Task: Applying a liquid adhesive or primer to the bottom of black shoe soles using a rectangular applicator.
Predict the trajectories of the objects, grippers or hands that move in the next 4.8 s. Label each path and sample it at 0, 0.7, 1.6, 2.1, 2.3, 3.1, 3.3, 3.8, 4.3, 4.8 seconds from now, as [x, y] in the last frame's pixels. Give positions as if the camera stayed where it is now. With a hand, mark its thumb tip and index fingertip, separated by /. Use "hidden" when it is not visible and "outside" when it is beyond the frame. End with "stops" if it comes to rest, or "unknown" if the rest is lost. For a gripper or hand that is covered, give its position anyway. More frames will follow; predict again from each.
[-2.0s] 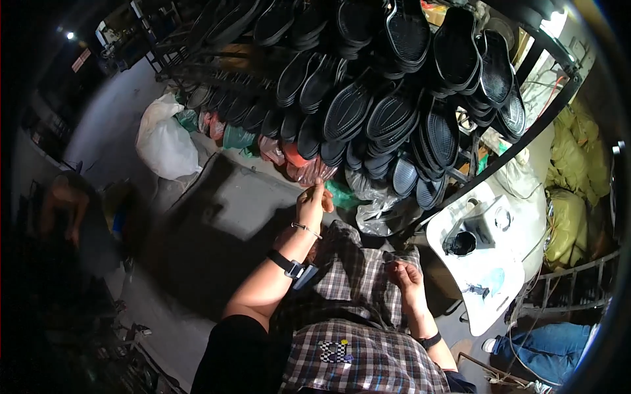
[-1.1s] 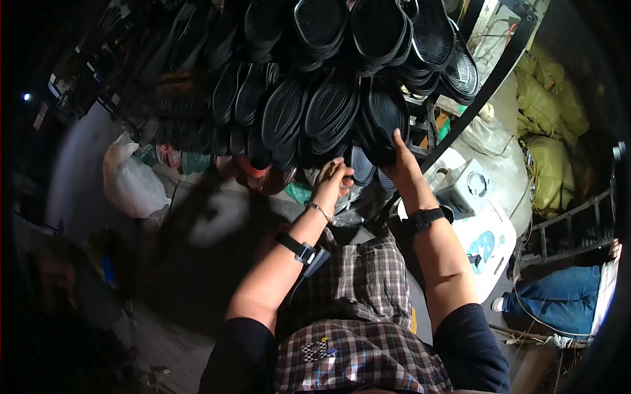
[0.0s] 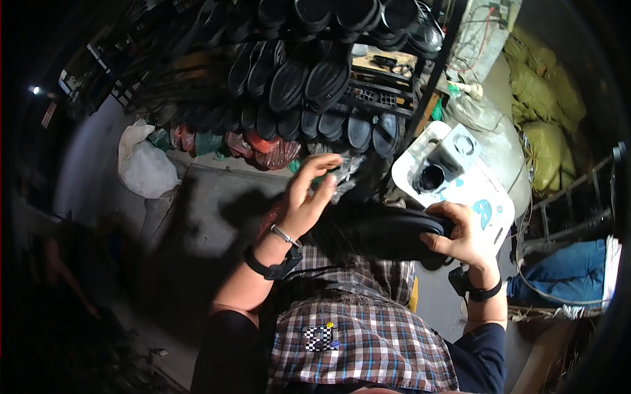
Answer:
stack of black shoe soles: [386, 236] [419, 271] [415, 250] [420, 247] [421, 246] [408, 242] stops
black shoe sole: hidden [401, 267] [377, 254] [377, 252] [378, 252] [364, 233] [351, 238] [368, 241] [379, 245] [366, 232]
white rectangular applicator brush: [475, 223] [475, 223] [475, 223] [477, 236] [478, 235] [480, 206] [459, 194] [434, 203] [437, 217] [441, 184]
left hand: [332, 177]/[336, 158] [401, 262]/[404, 247] [373, 246]/[374, 238] [374, 243]/[377, 240] [374, 244]/[377, 242] [356, 240]/[363, 228] [344, 239]/[353, 231] [362, 243]/[369, 235] [376, 244]/[383, 237] [353, 236]/[371, 242]
right hand: [426, 242]/[429, 215] [440, 231]/[444, 227] [464, 230]/[467, 225] [476, 247]/[481, 242] [477, 244]/[487, 238] [488, 220]/[488, 221] [474, 203]/[477, 201] [447, 209]/[442, 215] [449, 223]/[443, 224] [445, 186]/[447, 183]

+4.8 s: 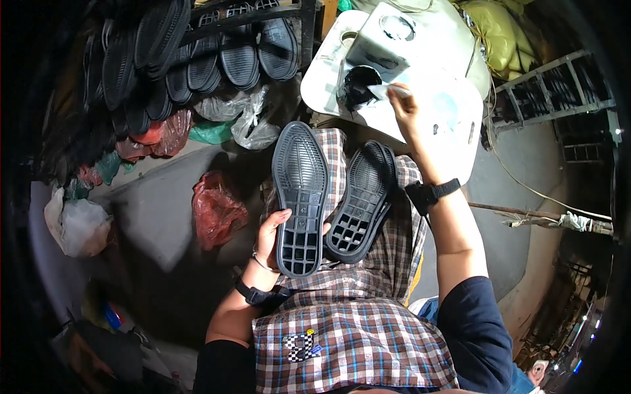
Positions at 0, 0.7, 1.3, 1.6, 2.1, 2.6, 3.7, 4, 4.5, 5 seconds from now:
black shoe sole: [301, 197] [306, 202] [311, 208] [307, 208] [312, 205] [307, 204] [294, 175] [288, 173] [305, 183] [287, 178]
white rectangular applicator brush: [383, 92] [384, 91] [342, 148] [335, 165] [346, 147] [337, 189] [324, 224] [319, 238] [329, 185] [327, 227]
left hand: [285, 211]/[314, 208] [292, 205]/[317, 201] [298, 229]/[292, 188] [294, 234]/[288, 191] [256, 214]/[294, 188] [245, 205]/[298, 185] [237, 169]/[282, 145] [234, 165]/[279, 144] [251, 173]/[300, 158] [238, 167]/[286, 153]
right hand: [388, 92]/[390, 87] [386, 85]/[384, 85] [360, 137]/[355, 136] [354, 150]/[348, 147] [365, 138]/[357, 134] [352, 173]/[345, 167] [335, 210]/[332, 199] [326, 226]/[322, 215] [347, 170]/[343, 163] [343, 212]/[337, 203]

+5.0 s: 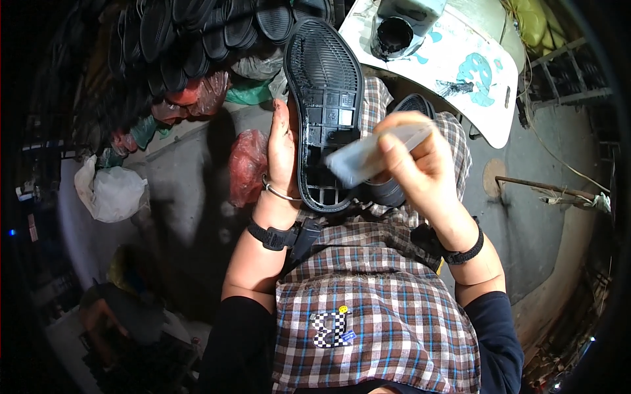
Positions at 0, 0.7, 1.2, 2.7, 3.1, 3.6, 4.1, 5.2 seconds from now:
black shoe sole: [324, 113] [341, 158] [337, 179] [349, 181] [338, 164] [309, 108] [297, 99] [278, 173]
white rectangular applicator brush: [367, 158] [394, 141] [361, 138] [373, 112] [427, 62] [418, 45] [417, 49] [429, 56]
left hand: [271, 99]/[324, 89] [297, 132]/[345, 132] [295, 159]/[341, 157] [309, 165]/[349, 164] [301, 162]/[342, 169] [279, 117]/[318, 98] [296, 127]/[310, 96] [225, 152]/[269, 139]
right hand: [385, 141]/[379, 133] [408, 158]/[404, 141] [389, 154]/[365, 136] [392, 127]/[378, 112] [431, 62]/[432, 57] [420, 34]/[420, 38] [437, 44]/[434, 51] [442, 58]/[437, 59]

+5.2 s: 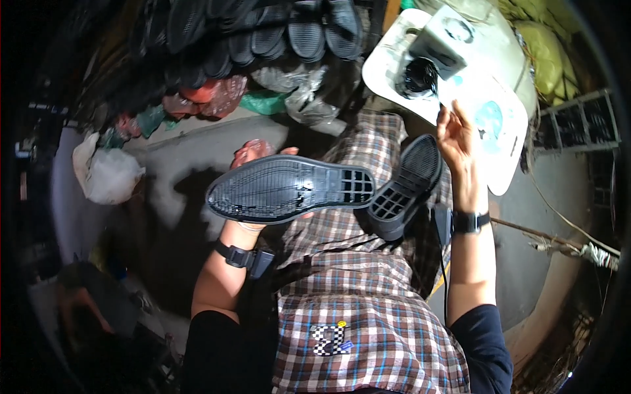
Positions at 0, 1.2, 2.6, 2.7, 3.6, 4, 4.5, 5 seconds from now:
black shoe sole: [289, 188] [325, 174] [328, 183] [327, 183] [330, 184] [328, 188] [336, 189] [333, 193]
white rectangular applicator brush: [446, 98] [297, 225] [381, 156] [362, 175] [389, 146] [378, 170] [399, 151] [412, 168]
left hand: [241, 159]/[284, 153] [302, 149]/[342, 140] [323, 185]/[331, 152] [284, 171]/[322, 150] [282, 177]/[321, 150] [277, 170]/[321, 154] [292, 174]/[330, 157] [295, 178]/[328, 162]
right hand: [457, 103]/[453, 103] [326, 241]/[317, 232] [384, 183]/[378, 164] [379, 191]/[371, 174] [406, 165]/[396, 146] [396, 185]/[386, 165] [413, 170]/[404, 153] [422, 178]/[416, 166]

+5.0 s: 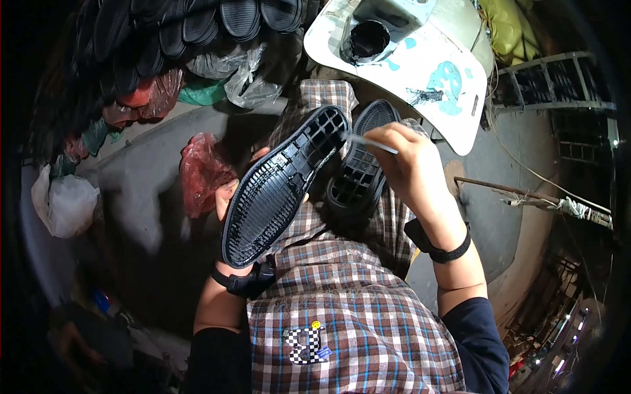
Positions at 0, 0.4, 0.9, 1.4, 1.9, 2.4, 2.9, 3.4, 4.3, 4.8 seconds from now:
black shoe sole: [279, 185] [279, 178] [285, 169] [289, 159] [273, 163] [337, 80] [426, 70] [425, 62] stops
white rectangular applicator brush: [367, 142] [309, 175] [292, 196] [277, 229] [323, 182] [456, 139] [477, 179] [428, 138] [382, 143] [375, 142]
left hand: [236, 174]/[271, 150] [258, 170]/[275, 145] [237, 154]/[283, 131] [248, 145]/[286, 121] [233, 146]/[271, 124] [324, 68]/[358, 67] [411, 26]/[437, 60] [334, 97]/[328, 89] [343, 167]/[349, 149] [293, 107]/[290, 88]
right hand: [379, 152]/[371, 139] [334, 185]/[319, 165] [319, 199]/[297, 184] [299, 235]/[278, 222] [343, 192]/[337, 182] [478, 156]/[467, 147] [487, 192]/[479, 185] [447, 147]/[431, 141] [400, 149]/[390, 142] [396, 147]/[380, 142]

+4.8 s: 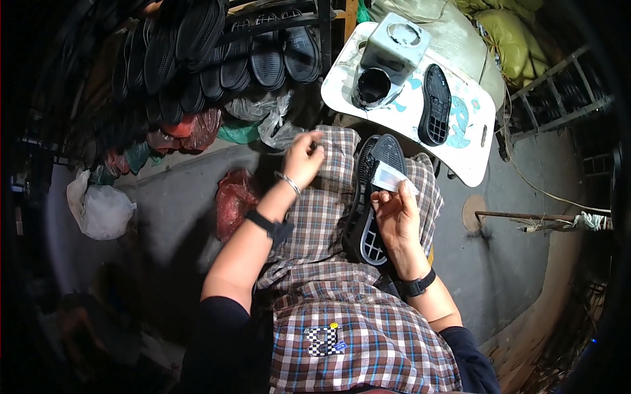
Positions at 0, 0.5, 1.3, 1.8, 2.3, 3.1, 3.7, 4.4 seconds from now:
black shoe sole: [377, 200] [377, 200] [363, 194] [312, 182] [314, 172] [319, 177] [315, 182] [318, 175]
white rectangular applicator brush: [391, 178] [380, 192] [391, 151] [383, 92] [380, 101] [336, 164] [335, 183] [345, 174]
left hand: [324, 150]/[321, 134] [314, 114]/[307, 113] [352, 215]/[345, 199] [295, 224]/[306, 206] [295, 218]/[315, 187] [294, 235]/[310, 194] [284, 206]/[307, 189] [276, 177]/[307, 162]
right hand: [408, 181]/[395, 178] [399, 194]/[386, 189] [410, 158]/[399, 161] [388, 93]/[390, 88] [390, 95]/[386, 96] [348, 150]/[345, 150] [344, 165]/[340, 166] [355, 169]/[353, 163]

